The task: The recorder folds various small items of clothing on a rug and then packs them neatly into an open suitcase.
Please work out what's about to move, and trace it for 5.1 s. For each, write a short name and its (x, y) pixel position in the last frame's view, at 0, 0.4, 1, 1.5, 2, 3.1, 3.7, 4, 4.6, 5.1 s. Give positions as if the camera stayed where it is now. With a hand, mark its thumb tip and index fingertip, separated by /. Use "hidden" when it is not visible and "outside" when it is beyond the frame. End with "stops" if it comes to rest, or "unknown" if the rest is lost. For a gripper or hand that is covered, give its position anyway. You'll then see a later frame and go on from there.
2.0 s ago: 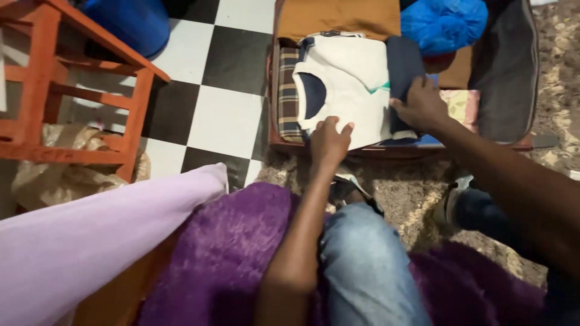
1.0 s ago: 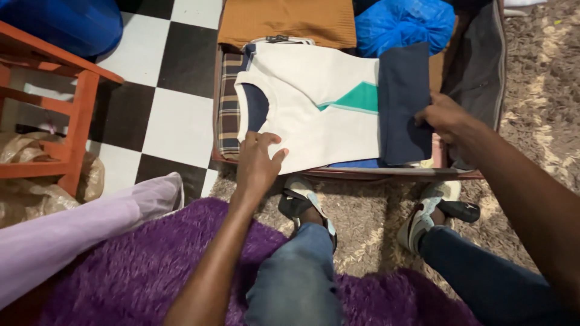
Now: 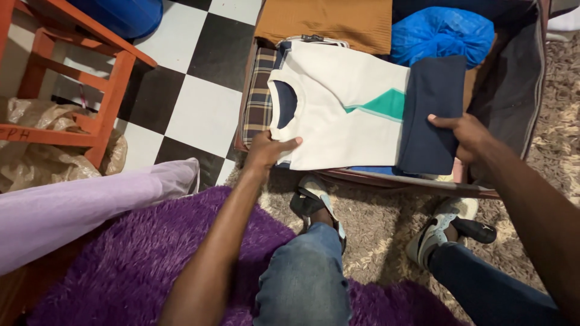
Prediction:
white and navy sweatshirt with teal patch: (361, 112) (353, 109) (348, 108) (343, 104) (345, 99) (349, 117) (377, 142) (377, 142) (372, 152) (371, 114)
left hand: (300, 142)/(277, 130) (295, 140)/(280, 124) (294, 142)/(284, 123) (274, 129)/(267, 115) (298, 41)/(277, 46) (276, 70)/(264, 56) (354, 40)/(341, 65) (477, 7)/(463, 0) (308, 92)/(309, 95) (293, 65)/(296, 61)
right hand: (430, 119)/(426, 115) (424, 112)/(420, 108) (421, 109)/(418, 107) (422, 111)/(413, 110) (428, 104)/(418, 103) (414, 122)/(443, 99) (418, 130)/(445, 91) (392, 161)/(426, 106) (392, 164)/(416, 115) (378, 153)/(395, 99)

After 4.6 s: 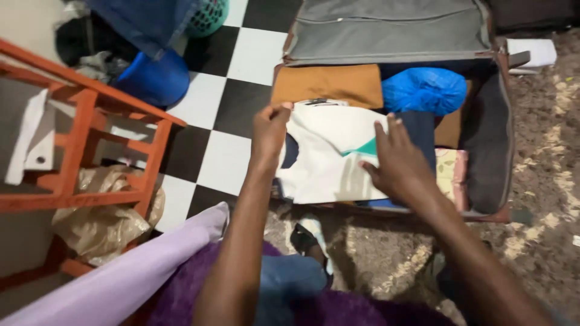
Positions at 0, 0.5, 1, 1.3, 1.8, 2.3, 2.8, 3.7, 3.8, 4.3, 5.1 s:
white and navy sweatshirt with teal patch: (350, 154) (351, 121) (342, 127) (356, 122) (349, 123) (359, 117) (363, 116) (350, 127) (349, 126) (346, 124) (357, 123)
left hand: (293, 104)/(295, 106) (283, 81)/(285, 77) (282, 84)/(284, 75) (289, 80)/(293, 72) (290, 73)/(284, 76) (305, 58)/(296, 48) (299, 58)/(299, 54) (290, 173)/(283, 166) (284, 168)/(280, 161) (273, 162)/(278, 156) (280, 152)/(280, 147)
right hand: (364, 164)/(383, 122) (353, 154)/(366, 109) (326, 182)/(328, 144) (329, 187)/(326, 152) (336, 177)/(334, 141) (296, 167)/(305, 146) (302, 168)/(298, 153) (315, 166)/(308, 147) (313, 166)/(306, 146) (308, 168)/(301, 146) (311, 164)/(307, 149)

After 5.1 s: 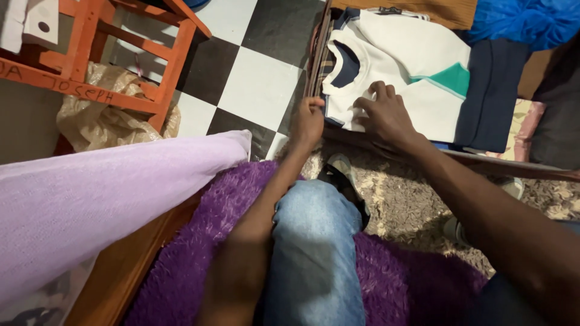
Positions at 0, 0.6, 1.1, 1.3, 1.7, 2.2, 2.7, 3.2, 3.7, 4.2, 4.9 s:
white and navy sweatshirt with teal patch: (420, 82) (429, 84) (428, 84) (428, 86) (426, 92) (426, 98) (421, 92) (399, 93) (427, 84) (414, 75) (437, 62)
left hand: (321, 107)/(321, 102) (340, 97)/(328, 85) (334, 93)/(324, 94) (337, 93)/(322, 92) (336, 94)/(325, 98) (332, 99)/(320, 101) (333, 99)/(314, 99) (323, 109)/(305, 111) (385, 65)/(373, 68) (530, 70)/(493, 47) (514, 57)/(503, 44)
right hand: (358, 123)/(357, 106) (363, 123)/(365, 100) (378, 114)/(385, 91) (377, 112)/(391, 97) (345, 139)/(352, 117) (346, 161)/(340, 119) (367, 144)/(373, 107) (357, 171)/(350, 141) (489, 115)/(508, 103) (517, 75)/(506, 86) (532, 66)/(526, 65)

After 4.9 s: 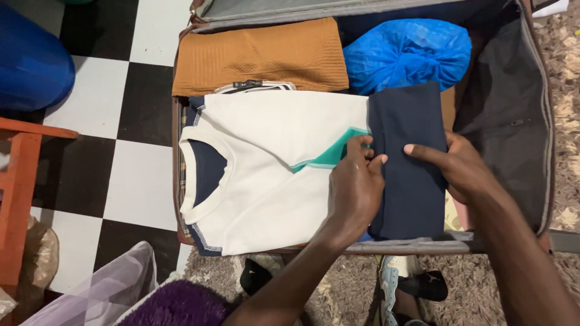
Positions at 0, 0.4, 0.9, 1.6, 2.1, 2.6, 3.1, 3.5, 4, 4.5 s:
white and navy sweatshirt with teal patch: (313, 169) (316, 169) (288, 164) (279, 163) (281, 160) (279, 166) (286, 165) (292, 164) (257, 170) (260, 170)
left hand: (382, 159)/(368, 141) (388, 161)/(379, 153) (350, 143)/(361, 148) (394, 131)/(371, 104) (347, 87)/(329, 88) (361, 169)/(324, 128) (362, 203)/(323, 158) (348, 191)/(312, 149) (267, 150)/(274, 153) (329, 116)/(317, 94)
right hand: (411, 149)/(411, 138) (399, 146)/(415, 135) (374, 165)/(365, 153) (349, 178)/(360, 157) (345, 203)/(356, 169) (355, 149)/(357, 148) (357, 158)/(357, 143) (357, 162)/(363, 141) (282, 253)/(270, 196) (281, 241)/(282, 207)

